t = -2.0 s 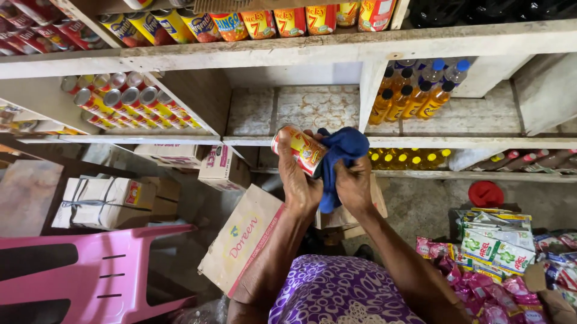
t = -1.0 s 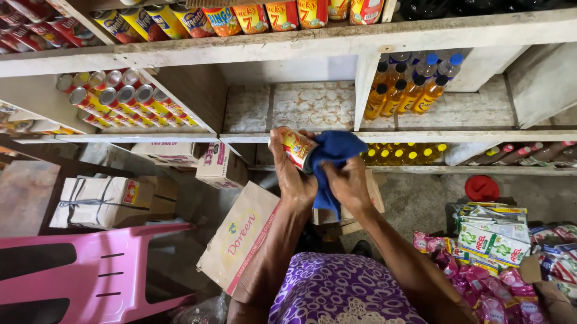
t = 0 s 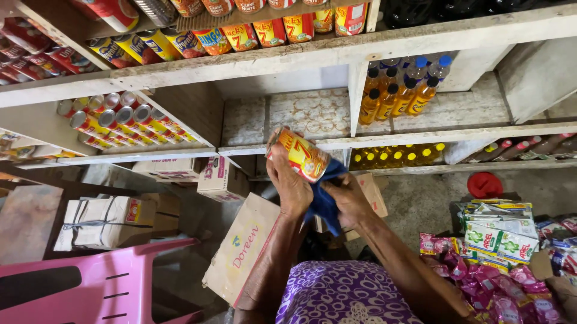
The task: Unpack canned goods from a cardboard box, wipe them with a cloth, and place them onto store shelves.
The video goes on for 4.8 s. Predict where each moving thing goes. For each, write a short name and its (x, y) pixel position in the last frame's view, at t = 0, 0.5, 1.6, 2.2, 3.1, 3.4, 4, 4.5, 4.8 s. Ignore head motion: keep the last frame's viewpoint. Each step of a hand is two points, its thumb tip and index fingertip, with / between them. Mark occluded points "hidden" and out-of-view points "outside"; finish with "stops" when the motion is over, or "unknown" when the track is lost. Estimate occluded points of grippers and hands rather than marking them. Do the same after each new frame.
Lucky 7 can: (302, 156) (294, 154) (311, 180) (322, 181) (314, 180) (318, 178) (310, 174) (299, 175) (304, 168)
blue cloth: (325, 198) (334, 180) (334, 203) (340, 206) (339, 207) (340, 201) (337, 186) (331, 204) (334, 182)
left hand: (277, 148)/(280, 134) (289, 161)/(288, 136) (288, 168)/(310, 144) (323, 190)/(323, 153) (299, 181)/(310, 153) (338, 197)/(319, 155) (321, 186)/(307, 148) (282, 168)/(298, 163) (264, 160)/(297, 146)
right hand: (318, 179)/(322, 174) (323, 189)/(323, 182) (339, 174)/(327, 167) (334, 185)/(330, 176) (337, 181)/(334, 168) (327, 175)/(317, 172) (328, 183)/(320, 170) (325, 171)/(320, 165) (340, 155)/(325, 150)

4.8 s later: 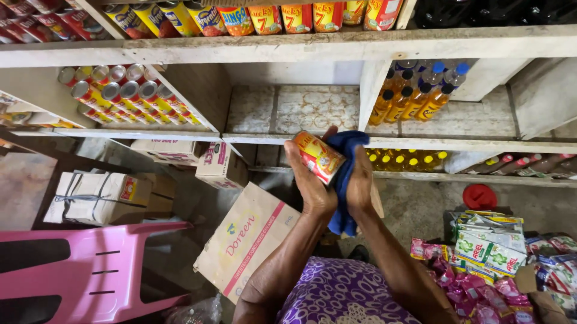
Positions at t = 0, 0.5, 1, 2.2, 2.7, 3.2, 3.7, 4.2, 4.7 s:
Lucky 7 can: (318, 157) (299, 152) (305, 157) (298, 138) (307, 124) (242, 67) outside outside outside
blue cloth: (345, 176) (341, 181) (334, 176) (329, 151) (337, 123) (315, 126) (215, 2) (181, 1) (183, 24)
left hand: (278, 146)/(312, 135) (325, 151)/(295, 136) (315, 153)/(310, 135) (262, 138)/(290, 118) (327, 142)/(282, 105) (271, 85)/(225, 57) outside outside outside
right hand: (354, 148)/(338, 142) (356, 158)/(361, 177) (340, 183)/(335, 182) (335, 140)/(327, 146) (339, 117)/(334, 111) (330, 40)/(330, 54) outside outside outside

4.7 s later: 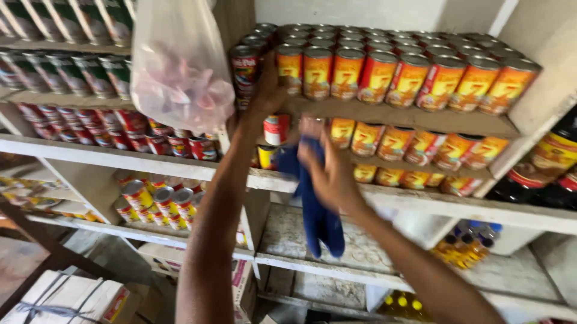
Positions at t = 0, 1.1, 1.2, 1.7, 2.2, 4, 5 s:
blue cloth: (316, 198) outside outside outside outside outside outside
left hand: (284, 80)/(277, 48) outside outside outside outside outside outside
right hand: (303, 154)/(302, 132) outside outside outside outside outside outside

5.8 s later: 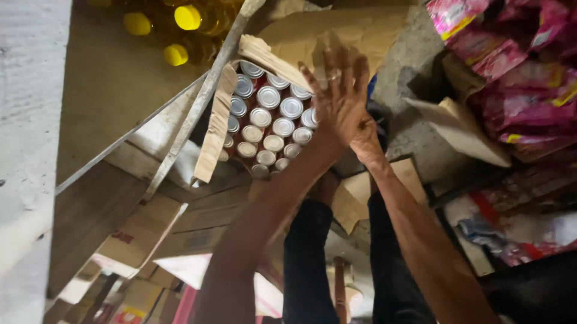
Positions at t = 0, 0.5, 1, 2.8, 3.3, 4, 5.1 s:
blue cloth: (371, 88) (364, 103) hidden (426, 187) (433, 183) (396, 230) outside
Lucky 7 cardboard box lid: (329, 45) (343, 52) (340, 81) (369, 108) (455, 99) (326, 256) (326, 256)
Lucky 7 can: (317, 124) (317, 124) (317, 124) (317, 124) (317, 124) (306, 157) outside
left hand: (356, 89)/(359, 53) (341, 91)/(347, 57) (315, 114)/(314, 86) (315, 206)/(318, 183) (280, 152)/(266, 133) (329, 169)/(294, 145) outside
right hand: (346, 126)/(348, 122) (346, 118)/(341, 109) (329, 110)/(330, 96) (438, 190)/(424, 189) (437, 171)/(446, 155) (435, 230)/(409, 228) outside

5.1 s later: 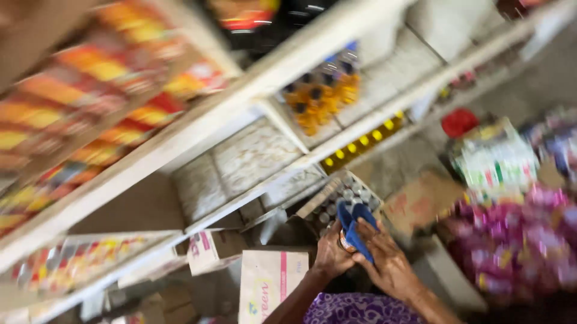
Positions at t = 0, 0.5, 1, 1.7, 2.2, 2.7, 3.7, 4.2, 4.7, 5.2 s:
blue cloth: (357, 227) (316, 236) (282, 241) (275, 205) (274, 201) (294, 186) (301, 227) (319, 209) (318, 239) (284, 224)
Lucky 7 can: (347, 239) (297, 227) (296, 239) (297, 212) (303, 222) (304, 214) (286, 203) (308, 220) (301, 228) (307, 221)
left hand: (366, 256)/(349, 222) (272, 224)/(297, 215) (271, 231)/(285, 216) (277, 208)/(277, 193) (268, 216)/(288, 200) (277, 204)/(287, 193) (276, 204)/(274, 191) (298, 226)/(287, 199) (278, 238)/(277, 199) (292, 219)/(286, 201)
right hand: (357, 261)/(356, 239) (308, 245)/(306, 231) (260, 218)/(251, 188) (279, 186)/(260, 176) (278, 183)/(256, 169) (293, 175)/(299, 171) (280, 216)/(291, 184) (334, 177)/(315, 180) (308, 188)/(301, 202) (282, 239)/(277, 222)

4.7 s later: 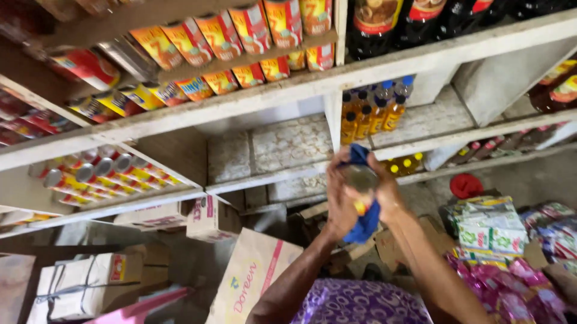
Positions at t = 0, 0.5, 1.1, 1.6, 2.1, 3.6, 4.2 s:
blue cloth: (362, 207) (349, 177) (341, 193) (340, 183) (338, 186) (373, 192) (370, 216)
Lucky 7 can: (360, 187) (348, 194) (333, 175) (314, 166) (317, 169) outside outside
left hand: (345, 185)/(344, 157) (340, 185)/(333, 170) (341, 175)/(331, 155) (287, 159)/(317, 152) (293, 156)/(320, 157) outside outside
right hand: (369, 158)/(355, 171) (346, 188)/(339, 175) (342, 191)/(337, 149) (338, 205)/(337, 182) (335, 214)/(327, 193) (390, 177)/(376, 170) (390, 200)/(377, 195)

